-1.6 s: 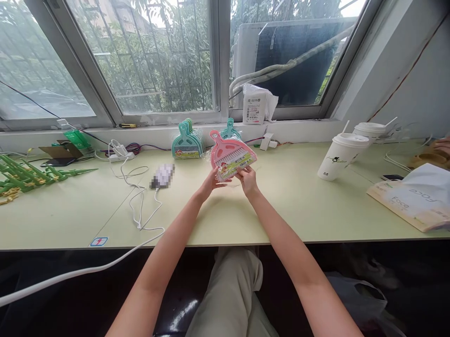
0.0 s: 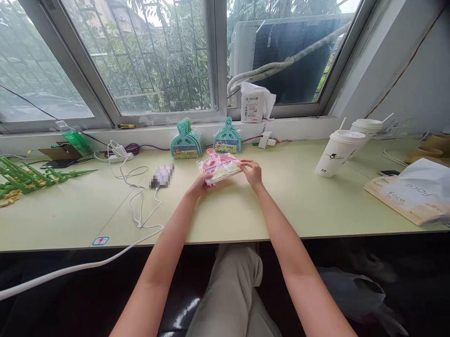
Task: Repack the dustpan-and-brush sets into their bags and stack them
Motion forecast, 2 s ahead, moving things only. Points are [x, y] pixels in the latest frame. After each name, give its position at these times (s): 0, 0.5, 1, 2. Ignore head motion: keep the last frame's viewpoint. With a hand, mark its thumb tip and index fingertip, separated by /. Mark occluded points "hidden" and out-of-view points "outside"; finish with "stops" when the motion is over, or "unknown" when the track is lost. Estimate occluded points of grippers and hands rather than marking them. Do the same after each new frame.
pink dustpan-and-brush set in clear bag: [220, 167] [223, 168] [224, 163] [228, 139]
left hand: [215, 175]/[216, 172] [210, 166]/[219, 171] [214, 173]/[211, 171] [218, 148]/[216, 144]
right hand: [240, 165]/[238, 165] [239, 171]/[240, 165] [239, 171]/[241, 165] [240, 147]/[243, 141]

